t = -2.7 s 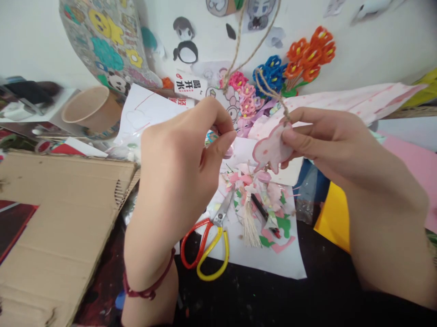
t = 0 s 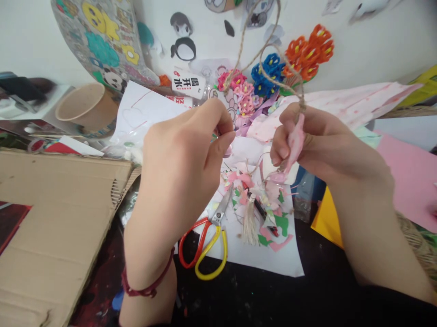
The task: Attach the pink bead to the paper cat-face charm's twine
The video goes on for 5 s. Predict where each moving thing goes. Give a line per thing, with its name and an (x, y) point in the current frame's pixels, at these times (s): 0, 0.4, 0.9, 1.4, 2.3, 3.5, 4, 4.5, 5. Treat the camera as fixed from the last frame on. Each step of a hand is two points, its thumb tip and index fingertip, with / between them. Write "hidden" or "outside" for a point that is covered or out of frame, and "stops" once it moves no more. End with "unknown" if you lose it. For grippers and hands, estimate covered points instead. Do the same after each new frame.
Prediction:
paper cat-face charm with twine loop: (230, 106) (230, 106) (230, 106) (230, 106) (230, 106) hidden hidden hidden (285, 122)
left hand: (229, 140)/(229, 141) (228, 136)/(228, 142) (228, 137)/(224, 142) (227, 139)/(223, 141) (225, 138)/(223, 141) (228, 140)/(226, 143) (226, 141)/(222, 147) (223, 141)/(229, 147) (281, 158)/(268, 165)
right hand: (281, 138)/(290, 130) (289, 131)/(292, 133) (306, 132)/(296, 138) (290, 120)/(290, 132) (274, 127)/(276, 128) (259, 128)/(264, 129) (252, 137)/(257, 132) (260, 136)/(259, 131) (275, 147)/(287, 161)

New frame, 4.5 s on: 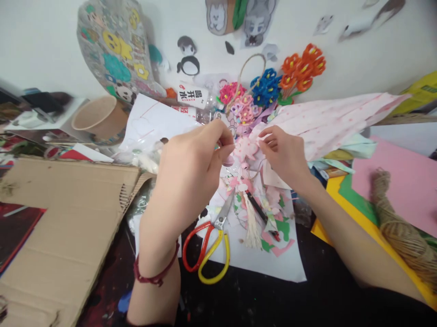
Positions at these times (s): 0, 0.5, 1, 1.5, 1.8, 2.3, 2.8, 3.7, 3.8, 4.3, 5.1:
pink bell bead: hidden hidden (347, 165) (350, 166) (337, 167) (337, 166) (337, 165) (326, 156) (325, 157) (328, 161) (332, 164)
left hand: (224, 149)/(230, 155) (275, 165)/(264, 171) (341, 154)/(308, 164) (337, 166)/(318, 176) (336, 170)/(311, 174) (332, 175)/(311, 178) (334, 168)/(308, 175) (317, 161)/(311, 174) (316, 161)/(312, 173) (312, 165)/(310, 175) (314, 167)/(315, 178)
right hand: (260, 143)/(258, 139) (270, 155)/(282, 168) outside/(418, 120) (426, 111)/(423, 143) (392, 115)/(397, 141) (377, 122)/(379, 151) (414, 106)/(390, 137) (389, 120)/(390, 144) (382, 123)/(391, 148) (391, 115)/(378, 136) (392, 114)/(389, 138)

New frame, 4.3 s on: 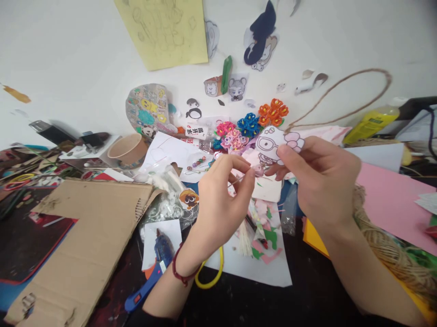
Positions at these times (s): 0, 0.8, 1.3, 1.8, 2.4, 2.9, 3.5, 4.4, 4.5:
pink bell bead: (258, 170) (260, 171) (260, 171) (260, 170) (260, 171) (261, 171) (261, 172) (262, 184) (263, 184)
right hand: (275, 148)/(277, 157) (278, 147)/(280, 158) (276, 148)/(282, 161) (278, 149)/(285, 163) (277, 149)/(285, 163) (278, 150)/(286, 166) (281, 148)/(284, 159) (272, 152)/(273, 162) (274, 151)/(275, 162)

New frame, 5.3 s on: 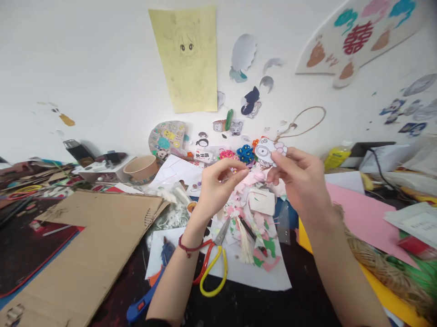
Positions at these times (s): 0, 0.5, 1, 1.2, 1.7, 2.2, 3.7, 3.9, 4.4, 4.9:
paper cat-face charm with twine loop: (267, 152) (268, 163) (274, 161) (283, 165) (283, 158) (287, 177) (301, 206) (312, 207) (320, 213) (310, 207)
pink bell bead: (257, 177) (257, 188) (257, 190) (261, 194) (256, 190) (252, 187) (262, 209) (268, 209) (272, 216) (271, 219)
white tassel with thread loop: (221, 213) (218, 219) (225, 226) (215, 229) hidden hidden (223, 243) (226, 242) stops
left hand: (251, 172)/(247, 173) (250, 176)/(243, 175) (259, 187)/(251, 181) (264, 189)/(258, 185) (258, 174)/(253, 175) (251, 172)/(247, 174) (266, 187)/(259, 185) (272, 196)/(264, 191) (275, 208)/(268, 204) (273, 210)/(269, 213)
right hand: (269, 153)/(275, 162) (269, 165)/(279, 179) (276, 167)/(277, 169) (282, 168)/(278, 168) (282, 164)/(282, 170) (260, 179)/(268, 182) (282, 203)/(272, 204) (275, 199)/(280, 207) (276, 204)/(282, 209) (274, 209)/(277, 208)

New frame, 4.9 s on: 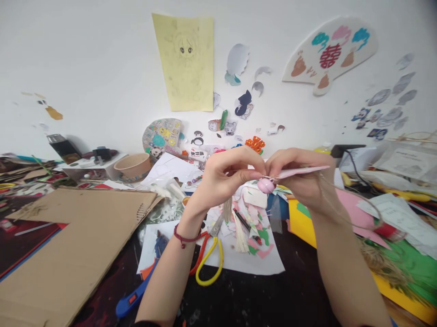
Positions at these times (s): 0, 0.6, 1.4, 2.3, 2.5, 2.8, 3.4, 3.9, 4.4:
paper cat-face charm with twine loop: (299, 171) (302, 168) (288, 153) (298, 157) (298, 164) (302, 170) (305, 172) (319, 179) (334, 196)
pink bell bead: (266, 185) (270, 183) (262, 160) (271, 171) (267, 180) (270, 189) (281, 199) (291, 209) (296, 222)
white tassel with thread loop: (227, 211) (221, 211) hidden hidden (224, 207) (222, 211) hidden hidden (248, 224)
left hand: (268, 177)/(265, 179) (269, 175)/(266, 174) (251, 161)/(258, 162) (266, 164)/(263, 167) (272, 174)/(265, 173) (274, 181)/(269, 180) (287, 191)/(281, 190) (295, 200)/(286, 196) (304, 211)/(288, 207)
right hand: (269, 176)/(271, 178) (270, 177)/(274, 174) (259, 160)/(268, 166) (268, 171)/(279, 178) (262, 176)/(272, 178) (264, 181)/(275, 183) (267, 188)/(277, 190) (277, 194)/(287, 198) (287, 201)/(301, 212)

